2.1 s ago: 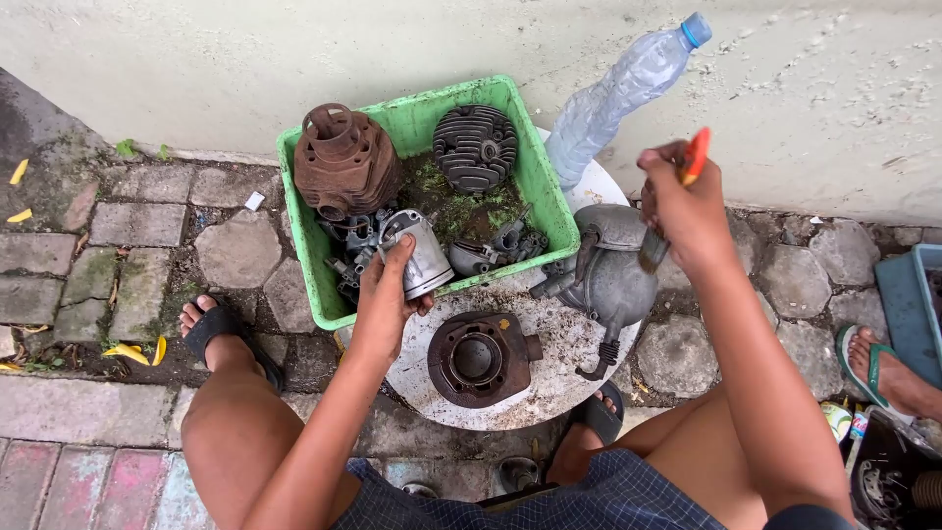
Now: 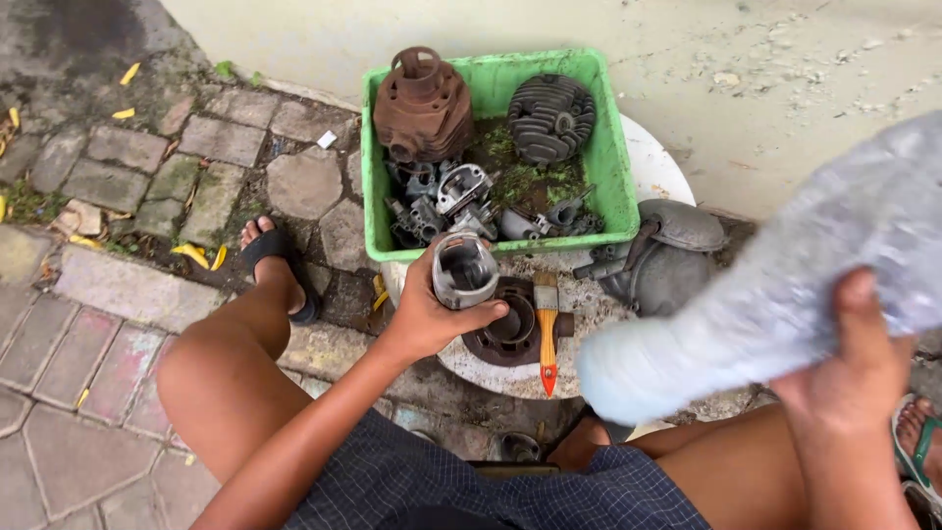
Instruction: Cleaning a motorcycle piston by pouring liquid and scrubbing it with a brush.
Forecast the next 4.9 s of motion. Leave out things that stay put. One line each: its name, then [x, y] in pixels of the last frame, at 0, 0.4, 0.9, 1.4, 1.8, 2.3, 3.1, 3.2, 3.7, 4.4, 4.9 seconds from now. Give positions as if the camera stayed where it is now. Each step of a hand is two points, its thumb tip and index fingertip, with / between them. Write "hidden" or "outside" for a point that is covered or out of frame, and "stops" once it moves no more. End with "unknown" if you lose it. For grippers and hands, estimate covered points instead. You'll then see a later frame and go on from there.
silver metal piston: [464, 271] [475, 276] [469, 286] [469, 270] [483, 272] [511, 276] [508, 283] [500, 281] [486, 280] [491, 288] [491, 303]
crumpled plastic bottle with blue cap: [795, 287] [800, 366] [775, 329] [667, 365] [583, 419] [612, 412] [574, 420] [549, 430] [553, 428] [545, 432] [543, 443]
left hand: [503, 303]/[486, 247] [510, 298]/[478, 235] [507, 307]/[472, 255] [486, 271]/[491, 255] [477, 267]/[481, 258] [501, 267]/[506, 263] [474, 250]/[515, 263] [471, 245]/[514, 264] [453, 234]/[511, 255] [452, 268]/[497, 274] [467, 290]/[495, 278]
right hand: [866, 274]/[872, 216] [835, 371]/[807, 329] [750, 349]/[756, 285] [659, 405]/[656, 343] [629, 439]/[623, 374] [635, 445]/[625, 383] [607, 455]/[592, 383] [584, 472]/[571, 388] [593, 442]/[591, 384] [600, 446]/[585, 386] [547, 454]/[548, 432]

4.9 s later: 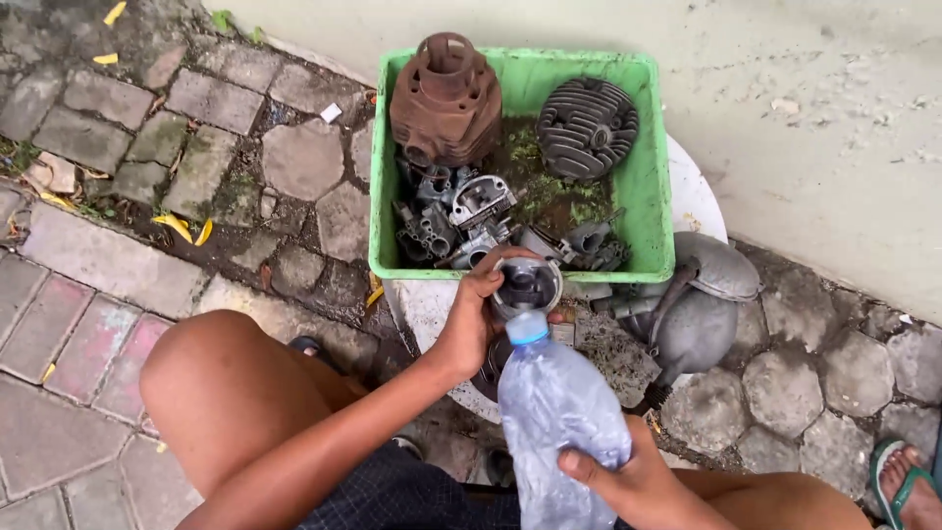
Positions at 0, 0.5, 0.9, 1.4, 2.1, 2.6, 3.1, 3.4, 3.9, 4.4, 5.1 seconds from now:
silver metal piston: [525, 287] [522, 292] [517, 296] [508, 273] [502, 283] [513, 296] [522, 309] [523, 313] [520, 317] stops
crumpled plastic bottle with blue cap: [564, 439] [570, 443] [718, 450] [716, 380] [671, 425] [599, 449] [607, 460] [611, 464] [612, 468] [685, 440] [700, 408]
left hand: [501, 271]/[532, 261] [501, 296]/[527, 266] [498, 290]/[522, 258] [488, 275]/[510, 255] [485, 268]/[508, 253] [496, 284]/[519, 268] [501, 299]/[522, 278] [502, 302]/[524, 284] [500, 307]/[522, 285] [510, 308]/[530, 292] [504, 305]/[528, 297]
right hand: [565, 449]/[566, 424] [574, 450]/[596, 459] [626, 443]/[618, 419] [739, 418]/[734, 374] [657, 461]/[638, 386] [597, 451]/[614, 417] [608, 453]/[615, 417] [608, 460]/[620, 445] [612, 463]/[625, 452] [644, 454]/[690, 459] [688, 459]/[666, 421]

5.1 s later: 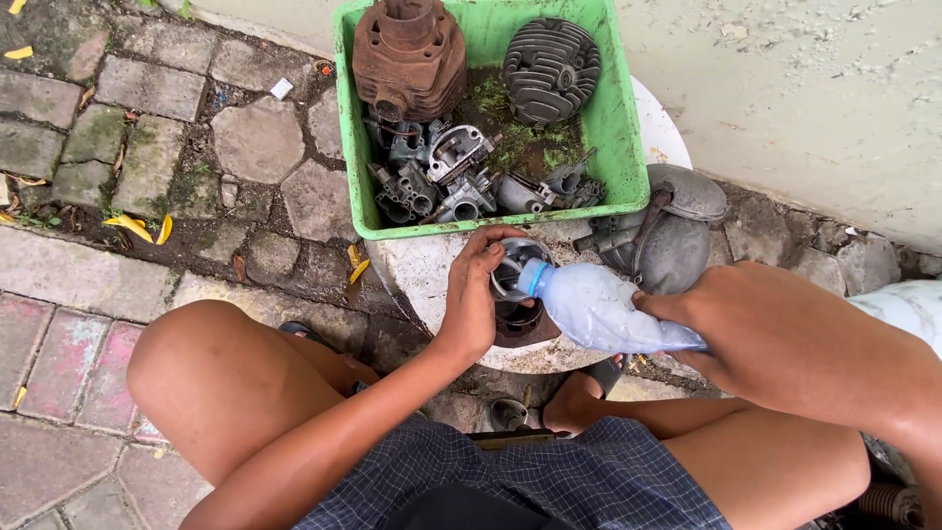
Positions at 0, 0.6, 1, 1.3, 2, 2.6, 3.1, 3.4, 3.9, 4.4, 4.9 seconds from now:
crumpled plastic bottle with blue cap: [692, 317] [695, 345] [704, 345] [710, 354] [710, 371] [821, 303] hidden hidden hidden hidden hidden
left hand: [500, 250]/[522, 240] [495, 253]/[517, 238] [498, 255]/[515, 234] [497, 254]/[518, 232] [490, 228]/[522, 233] [504, 245]/[534, 238] [494, 246]/[527, 240] [491, 248]/[521, 241] [489, 250]/[522, 249] [501, 238]/[529, 229] [493, 247]/[521, 231]
right hand: [686, 364]/[662, 335] [707, 391]/[677, 351] [727, 392]/[707, 358] [766, 365]/[732, 372] [722, 387]/[678, 373] [763, 365]/[831, 298] unknown

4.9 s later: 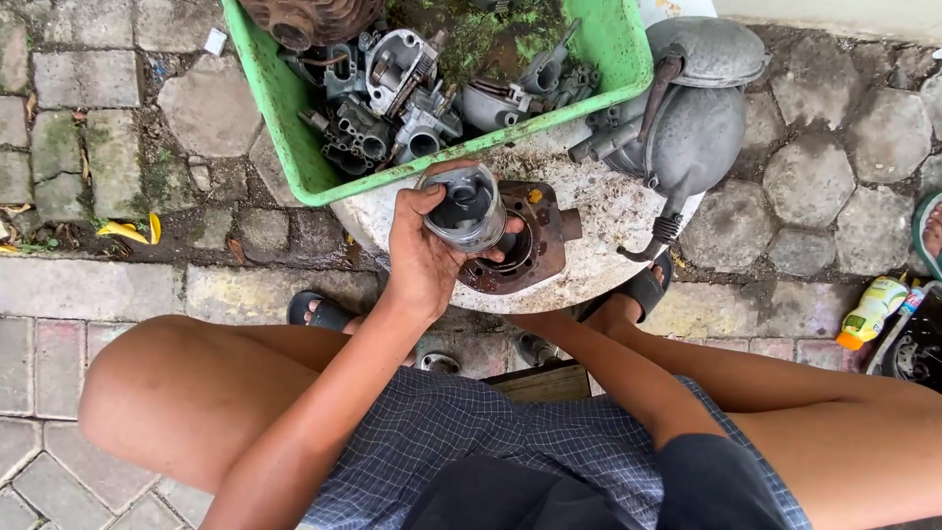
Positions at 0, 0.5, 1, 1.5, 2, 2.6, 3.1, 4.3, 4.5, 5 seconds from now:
silver metal piston: [464, 206] [455, 212] [445, 213] [441, 211] [448, 210] [501, 230] [527, 240] [495, 237] [506, 243] [502, 252]
paintbrush with orange handle: hidden [566, 349] [611, 330] [577, 381] [578, 387] [636, 293] [568, 274] [544, 262] [552, 259] [535, 265]
left hand: [439, 194]/[477, 162] [425, 201]/[466, 172] [411, 201]/[462, 172] [408, 199]/[458, 173] [414, 196]/[469, 176] [464, 207]/[522, 202] [510, 210]/[548, 221] [463, 217]/[524, 213] [482, 222]/[541, 234] [478, 224]/[530, 241]
right hand: [501, 341]/[501, 330] [548, 363]/[546, 353] [602, 337]/[602, 325] [586, 396]/[576, 395] [593, 407]/[573, 402] [605, 322]/[621, 293] [537, 296]/[542, 288] [513, 277]/[522, 279] [514, 270]/[530, 268] [500, 279]/[520, 280]

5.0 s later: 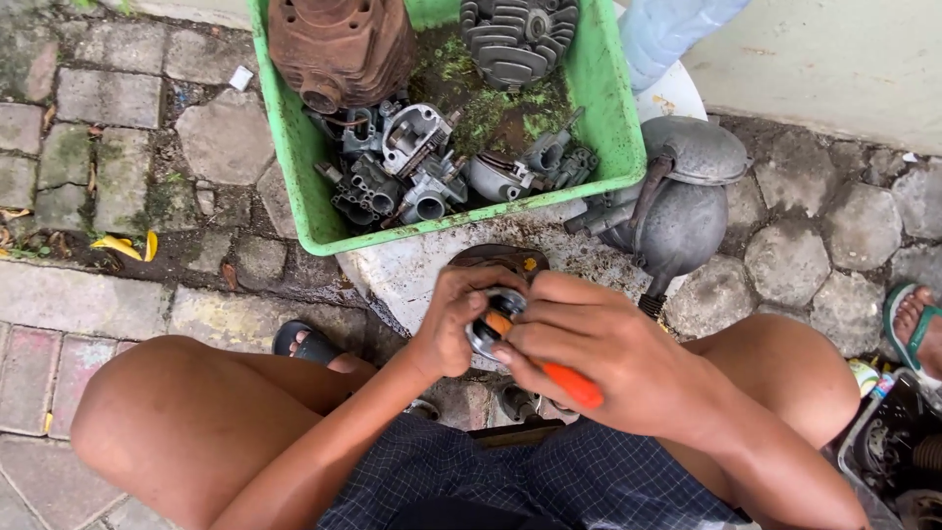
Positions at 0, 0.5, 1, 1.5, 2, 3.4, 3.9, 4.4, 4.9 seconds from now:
silver metal piston: [496, 321] [489, 314] [493, 317] [498, 322] [500, 313] [510, 285] [509, 296] [498, 303] [506, 296]
paintbrush with orange handle: [527, 349] [512, 368] [525, 352] [548, 358] [535, 361] [551, 376] [537, 372] [562, 359] [542, 370]
left hand: [477, 296]/[523, 311] [470, 294]/[518, 295] [473, 297]/[522, 296] [480, 298]/[530, 301] [483, 302]/[528, 297] [490, 276]/[531, 258] [496, 287]/[532, 279] [480, 293]/[526, 286] [493, 296]/[531, 278]
right hand: [493, 359]/[512, 360] [481, 368]/[493, 354] [492, 368]/[497, 360] [512, 381]/[514, 367] [500, 364]/[530, 378] [523, 382]/[534, 383] [512, 371]/[520, 358] [529, 386]/[532, 378] [508, 365]/[522, 356]

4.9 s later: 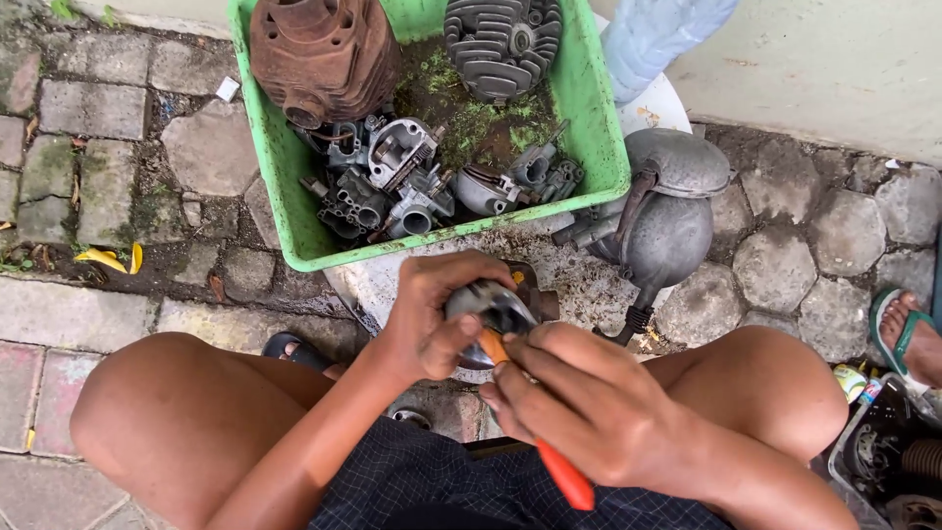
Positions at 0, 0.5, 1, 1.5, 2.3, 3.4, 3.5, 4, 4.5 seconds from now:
silver metal piston: [487, 318] [484, 307] [483, 312] [469, 323] [462, 319] [445, 346] [445, 351] [452, 361] [455, 354]
paintbrush with orange handle: [523, 395] [546, 386] [541, 397] [512, 409] [495, 395] [518, 374] [515, 373] [506, 397] [519, 381]
left hand: [471, 321]/[513, 297] [478, 340]/[498, 264] [462, 325]/[511, 291] [434, 312]/[497, 300] [427, 265]/[497, 308] [465, 293]/[482, 308] [461, 287]/[495, 310] [477, 300]/[505, 320] [483, 305]/[504, 339]
right hand: [488, 390]/[503, 380] [500, 394]/[517, 367] [507, 408]/[506, 376] [481, 404]/[493, 389] [465, 400]/[485, 381] [512, 416]/[494, 381] [507, 416]/[490, 388] [484, 436]/[486, 420] [515, 423]/[490, 382]

